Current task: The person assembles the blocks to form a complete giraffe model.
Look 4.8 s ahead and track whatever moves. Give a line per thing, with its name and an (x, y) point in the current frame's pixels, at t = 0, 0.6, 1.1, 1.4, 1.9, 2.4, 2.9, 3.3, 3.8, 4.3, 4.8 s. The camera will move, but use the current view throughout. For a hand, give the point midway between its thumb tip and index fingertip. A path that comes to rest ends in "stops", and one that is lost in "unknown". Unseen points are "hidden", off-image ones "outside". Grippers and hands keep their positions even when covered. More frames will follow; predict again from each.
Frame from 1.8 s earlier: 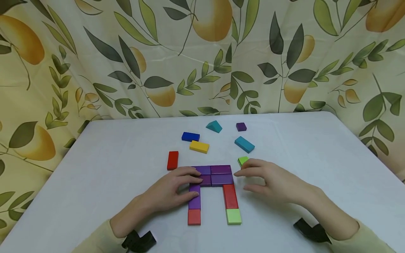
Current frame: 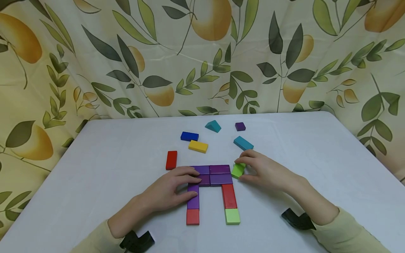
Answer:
right hand: (244, 172) (244, 171) (245, 167) (246, 156) (243, 149) (246, 148) (250, 149) (248, 150) stops

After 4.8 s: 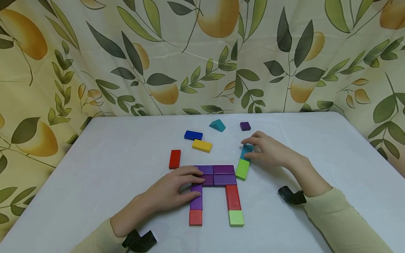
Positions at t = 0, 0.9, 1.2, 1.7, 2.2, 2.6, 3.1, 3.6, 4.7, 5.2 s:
yellow rectangular block: (202, 145) (202, 145) (202, 145) (202, 147) (205, 148) (210, 152) (225, 141) (250, 135) (250, 138) (250, 139)
right hand: (250, 150) (214, 145) (206, 150) (207, 151) (210, 151) (216, 153) (231, 142) (254, 135) stops

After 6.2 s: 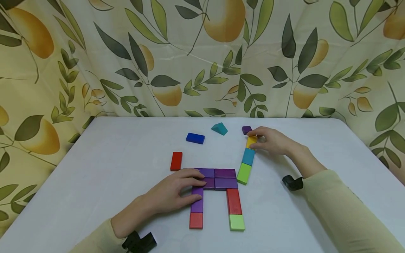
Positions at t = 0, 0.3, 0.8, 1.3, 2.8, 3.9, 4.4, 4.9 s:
dark blue rectangular block: (196, 138) (196, 138) (196, 138) (196, 138) (194, 144) (248, 122) (257, 128) (254, 130)
right hand: (255, 141) (255, 141) (251, 133) (224, 131) (199, 144) (252, 122) (262, 129) (260, 129)

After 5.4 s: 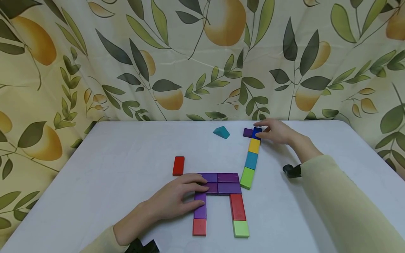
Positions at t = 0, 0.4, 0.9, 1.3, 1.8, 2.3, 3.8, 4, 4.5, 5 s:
small purple square block: (247, 133) (248, 133) (246, 130) (257, 123) stops
teal triangular block: (221, 132) (221, 132) (221, 132) (221, 132) (221, 132) (221, 132) (222, 132) (221, 136) (222, 141) (223, 138)
right hand: (261, 130) (255, 131) (253, 129) (263, 122) (267, 125) (267, 125) (228, 134) stops

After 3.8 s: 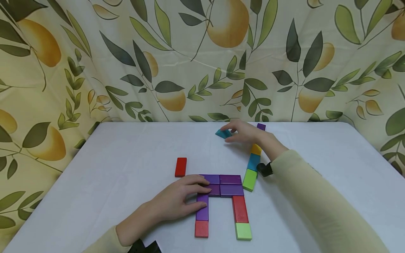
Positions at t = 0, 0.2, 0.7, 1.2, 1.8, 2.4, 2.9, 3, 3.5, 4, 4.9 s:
teal triangular block: (224, 134) (223, 137) (225, 143) (225, 139) (227, 139) (240, 128) (260, 127) (264, 128) (275, 130) stops
right hand: (230, 135) (231, 139) (232, 139) (232, 137) (234, 136) (247, 126) (266, 125) (270, 126) (282, 127) stops

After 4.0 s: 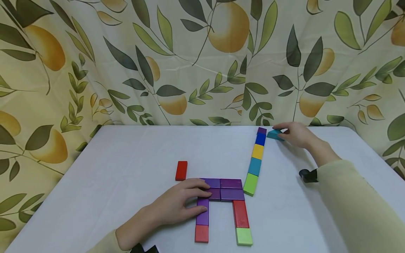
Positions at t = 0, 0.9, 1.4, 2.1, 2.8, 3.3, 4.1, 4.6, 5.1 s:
red rectangular block: (182, 171) (182, 171) (182, 171) (182, 171) (182, 171) (181, 171) (181, 173) (184, 187) (188, 189)
left hand: (216, 203) (216, 203) (216, 203) (216, 203) (215, 199) (197, 176) (193, 176) (194, 191) (197, 193)
right hand: (282, 131) (281, 131) (283, 129) (260, 164) (241, 201) unknown

